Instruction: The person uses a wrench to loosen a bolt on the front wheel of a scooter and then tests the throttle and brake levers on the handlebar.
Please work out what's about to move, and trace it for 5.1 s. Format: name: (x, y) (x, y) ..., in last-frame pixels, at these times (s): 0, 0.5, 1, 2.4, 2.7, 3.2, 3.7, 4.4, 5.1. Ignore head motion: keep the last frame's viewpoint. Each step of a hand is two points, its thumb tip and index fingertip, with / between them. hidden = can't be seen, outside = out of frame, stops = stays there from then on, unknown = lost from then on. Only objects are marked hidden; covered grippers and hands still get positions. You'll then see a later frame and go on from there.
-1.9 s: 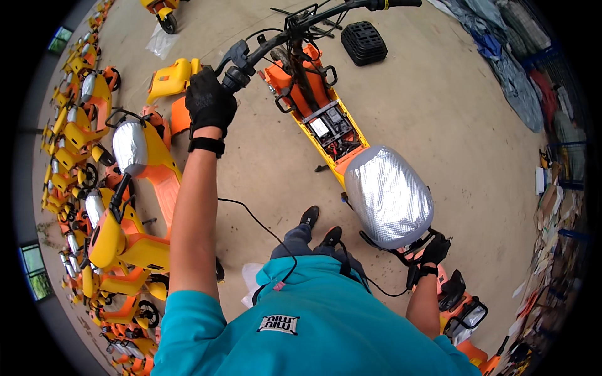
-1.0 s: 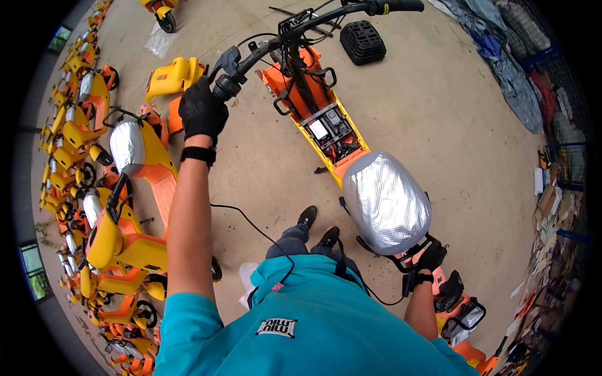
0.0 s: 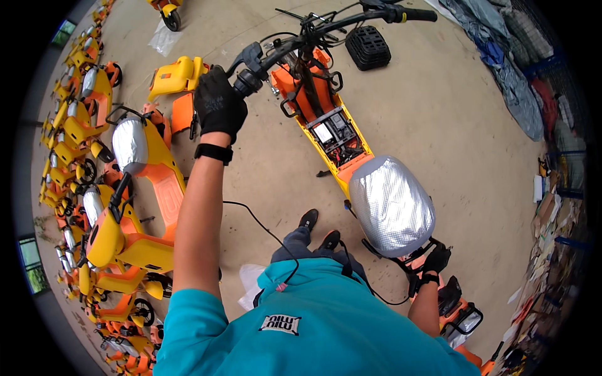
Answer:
partly disassembled yellow-orange scooter with silver seat: (343, 151) (346, 155) (360, 162) (347, 145) (351, 149) (361, 163) (361, 155) (357, 151) (358, 151)
left hand: (229, 91)/(222, 73) (231, 102)/(222, 80) (228, 89)/(224, 82) (225, 89)/(218, 68) (226, 87)/(221, 67) (229, 77)/(225, 72) (229, 67)/(224, 57) (234, 72)/(230, 62) (231, 66)/(226, 60)

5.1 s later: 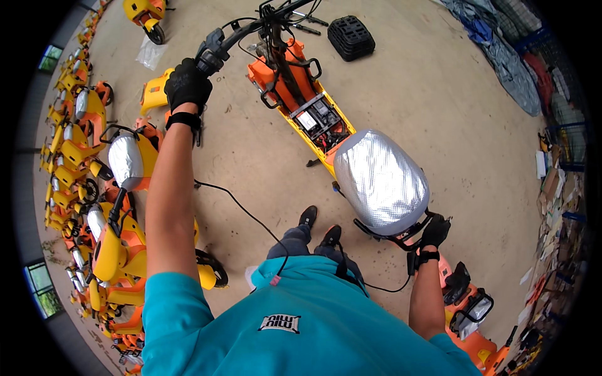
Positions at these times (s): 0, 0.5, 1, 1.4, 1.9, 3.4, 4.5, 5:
partly disassembled yellow-orange scooter with silver seat: (330, 135) (331, 134) (331, 134) (330, 133) (324, 128) (318, 124) (332, 134) (340, 142)
left hand: (199, 75)/(195, 70) (198, 75)/(194, 69) (199, 75)/(195, 68) (201, 73)/(195, 64) (200, 73)/(198, 63) (202, 76)/(197, 67) (206, 79)/(201, 69) (213, 85)/(204, 75)

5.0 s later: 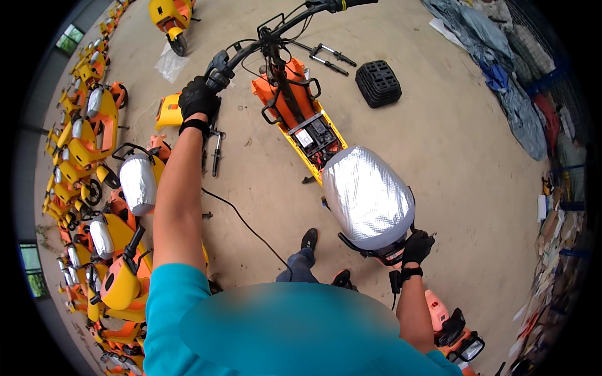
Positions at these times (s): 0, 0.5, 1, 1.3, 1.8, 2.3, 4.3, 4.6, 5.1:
partly disassembled yellow-orange scooter with silver seat: (325, 150) (321, 155) (319, 158) (320, 159) (318, 160) (317, 159) (306, 144) (303, 135) (304, 132)
left hand: (213, 92)/(205, 83) (204, 89)/(201, 80) (202, 92)/(200, 84) (205, 93)/(202, 83) (208, 97)/(205, 88) (209, 99)/(205, 90) (219, 108)/(214, 98) (211, 108)/(207, 96) (211, 107)/(207, 95)
right hand: (422, 229)/(421, 234) (417, 233)/(416, 238) (415, 237)/(410, 239) (414, 235)/(413, 239) (414, 236)/(413, 240) (415, 237)/(416, 242) (420, 240)/(417, 239) (421, 247)/(424, 244) (425, 248)/(428, 244)

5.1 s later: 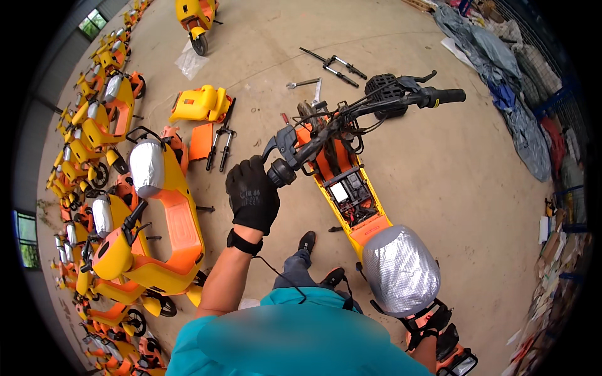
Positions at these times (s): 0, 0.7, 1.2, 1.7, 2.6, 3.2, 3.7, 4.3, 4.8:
partly disassembled yellow-orange scooter with silver seat: (357, 208) (358, 207) (358, 208) (358, 208) (358, 209) (361, 216) (363, 220) stops
left hand: (265, 180)/(262, 165) (264, 184)/(262, 169) (265, 187)/(261, 174) (262, 182)/(259, 170) (260, 174)/(257, 153) (262, 176)/(253, 147) (271, 185)/(261, 158) (265, 180)/(263, 150) (269, 164)/(267, 147)
right hand: (438, 312)/(441, 308) (431, 309)/(439, 306) (436, 308)/(439, 308) (437, 307)/(439, 307) (439, 306)/(438, 306) (439, 306)/(438, 302) (441, 304)/(437, 301) (443, 304)/(439, 301) (445, 301)/(442, 299)

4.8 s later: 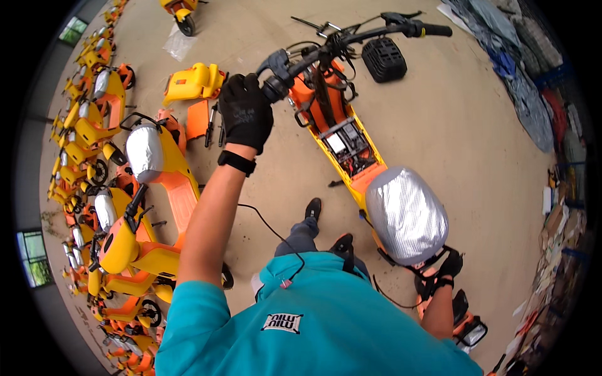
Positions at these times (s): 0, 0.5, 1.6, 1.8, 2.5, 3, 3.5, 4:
partly disassembled yellow-orange scooter with silver seat: (356, 158) (355, 158) (296, 163) (370, 139) stops
small open-end wrench: hidden hidden hidden hidden hidden (273, 56) (268, 107) (253, 120)
left hand: (259, 97)/(255, 79) (257, 136)/(246, 132) (329, 186)/(315, 163) (262, 188)/(268, 172) (150, 123)/(155, 123) (165, 69)/(166, 72) (256, 10)/(257, 11) (273, 66)/(283, 63)
right hand: (453, 250)/(449, 249) (451, 258)/(451, 257) (353, 261)/(352, 253) (278, 204)/(274, 197) (275, 120)/(279, 116) (269, 59)/(273, 61) (260, 108)/(260, 110) (251, 119)/(249, 118)

